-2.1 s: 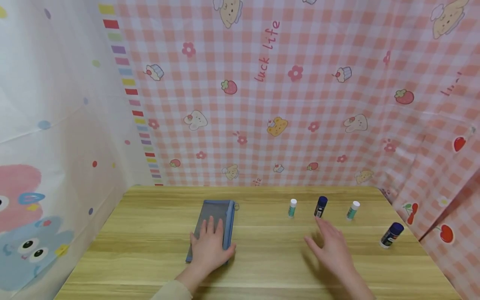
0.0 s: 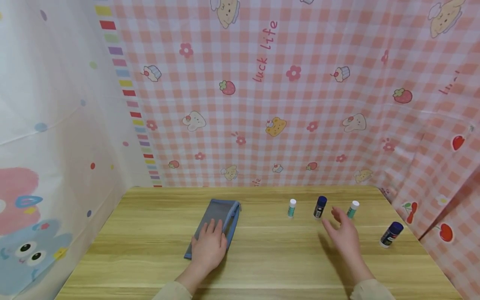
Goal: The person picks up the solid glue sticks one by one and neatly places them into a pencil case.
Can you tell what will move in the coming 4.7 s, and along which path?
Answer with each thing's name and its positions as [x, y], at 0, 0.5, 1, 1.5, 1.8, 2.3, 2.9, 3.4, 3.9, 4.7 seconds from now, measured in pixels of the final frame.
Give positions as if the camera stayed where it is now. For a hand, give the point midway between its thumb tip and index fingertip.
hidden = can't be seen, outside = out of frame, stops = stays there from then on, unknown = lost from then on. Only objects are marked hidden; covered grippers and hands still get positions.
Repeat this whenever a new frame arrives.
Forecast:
navy blue glue stick: [320, 208] [320, 208] [320, 208] [320, 207] [320, 208] [322, 214] [313, 219] [301, 221] [284, 223] [265, 229]
right hand: [324, 209] [324, 207] [320, 204] [318, 200] [318, 200] [321, 204] [313, 210] [301, 213] [284, 214] [266, 217]

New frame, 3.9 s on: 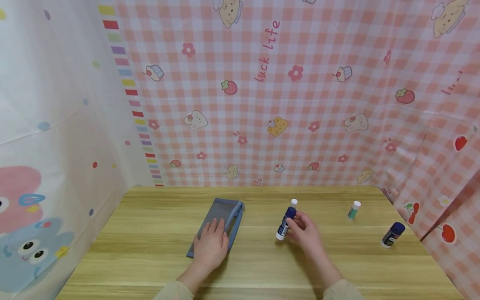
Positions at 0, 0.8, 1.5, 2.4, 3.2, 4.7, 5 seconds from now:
navy blue glue stick: [286, 223] [266, 229] [253, 231] [243, 227] [237, 230] hidden hidden
right hand: [285, 214] [268, 217] [254, 218] [244, 215] [239, 217] [254, 221] [264, 222]

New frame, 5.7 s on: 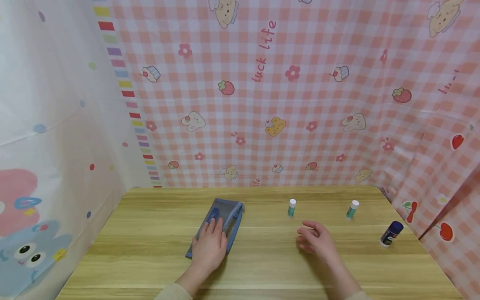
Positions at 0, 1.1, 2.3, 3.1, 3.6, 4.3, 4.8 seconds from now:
navy blue glue stick: [391, 234] [391, 234] [391, 234] [391, 234] [391, 234] [384, 235] [366, 232]
right hand: [298, 222] [343, 230] [388, 233] [389, 224] [388, 224] [380, 227] [364, 222]

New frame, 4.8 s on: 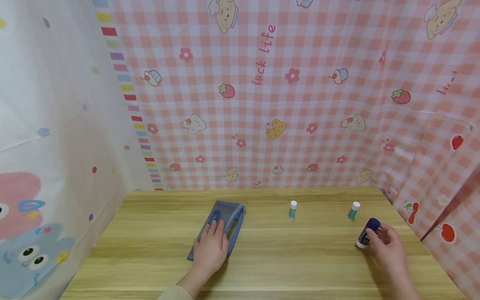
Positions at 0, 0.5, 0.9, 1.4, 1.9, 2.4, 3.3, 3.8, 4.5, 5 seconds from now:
navy blue glue stick: [367, 233] [342, 230] [323, 230] [301, 231] [283, 231] [269, 230] [250, 232] [243, 233] [239, 233] [236, 233]
right hand: [365, 223] [340, 220] [321, 220] [299, 220] [281, 220] [268, 219] [251, 218] [245, 219] [241, 220] [238, 220]

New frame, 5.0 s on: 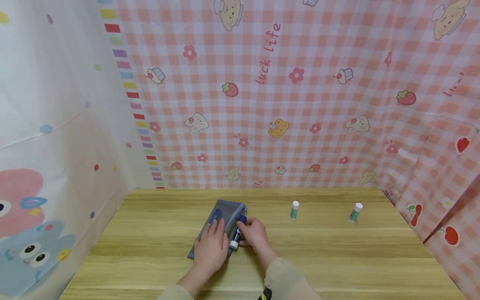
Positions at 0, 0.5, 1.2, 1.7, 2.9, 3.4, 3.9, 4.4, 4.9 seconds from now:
right hand: [240, 220] [239, 222] [246, 224] [259, 223] [298, 219] [304, 216] [303, 212] [298, 210] [293, 206]

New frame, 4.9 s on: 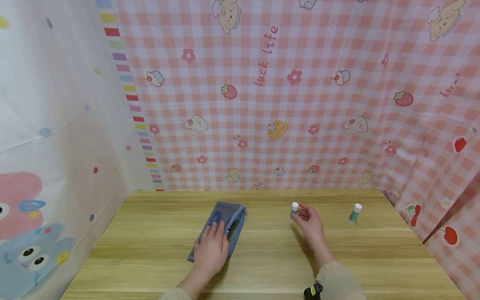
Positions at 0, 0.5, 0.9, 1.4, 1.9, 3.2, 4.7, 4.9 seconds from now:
green glue stick with white cap: [294, 212] [294, 212] [292, 214] [284, 219] [274, 223] [245, 236] hidden hidden
right hand: [293, 207] [291, 206] [289, 208] [281, 211] [271, 214] [244, 226] [236, 228] [237, 228]

